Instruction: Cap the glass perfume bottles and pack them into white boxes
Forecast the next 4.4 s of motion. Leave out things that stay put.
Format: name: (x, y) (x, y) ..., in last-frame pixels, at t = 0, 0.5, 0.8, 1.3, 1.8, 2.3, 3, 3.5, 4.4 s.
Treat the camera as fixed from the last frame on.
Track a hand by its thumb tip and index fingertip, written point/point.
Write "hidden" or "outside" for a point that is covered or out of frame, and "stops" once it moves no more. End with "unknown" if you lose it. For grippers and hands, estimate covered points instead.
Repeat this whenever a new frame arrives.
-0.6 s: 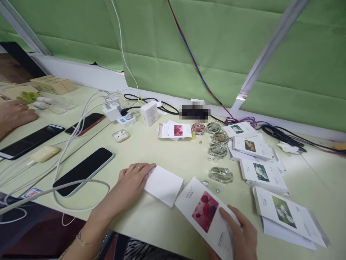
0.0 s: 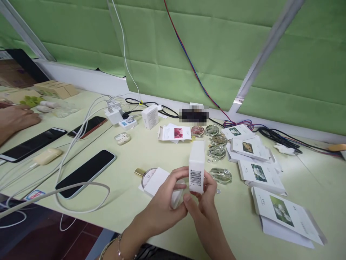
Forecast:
white box with pink flower picture: (197, 168) (204, 188) (200, 207) (173, 210) (175, 211) (194, 195) (229, 194) (181, 190) (202, 194)
plain white cardboard insert: (159, 183) (159, 183) (159, 183) (159, 183) (152, 177) (161, 182) (157, 185) (152, 201) (170, 198)
round pink perfume bottle with gold cap: (149, 178) (149, 178) (148, 179) (142, 172) (131, 166) stops
left hand: (190, 197)/(190, 174) (188, 209)/(189, 190) (142, 185)/(153, 167) (129, 180)/(139, 170) (141, 179)/(147, 168) (161, 183)/(166, 174) (142, 210)/(155, 186) (152, 169)/(158, 164) (167, 179)/(169, 166)
right hand: (192, 191)/(203, 172) (207, 188)/(209, 172) (202, 190)/(197, 186) (172, 196)/(173, 191) (177, 195)/(176, 193) (202, 182)/(200, 187) (238, 187)/(239, 174) (189, 181)/(199, 177) (217, 188)/(235, 178)

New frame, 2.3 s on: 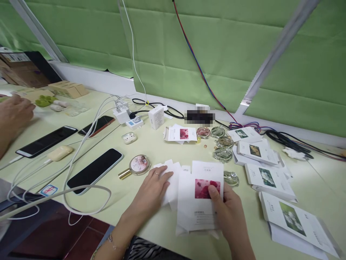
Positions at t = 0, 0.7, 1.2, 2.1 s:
white box with pink flower picture: (202, 196) (237, 197) (187, 190) (209, 195)
plain white cardboard insert: (171, 182) (170, 185) (168, 201) (182, 198)
left hand: (167, 182)/(172, 173) (149, 208)/(162, 185) (160, 169)/(165, 164) (174, 179)/(175, 166)
right hand: (210, 183)/(207, 188) (248, 190)/(248, 177) (195, 182)/(205, 178) (225, 190)/(244, 181)

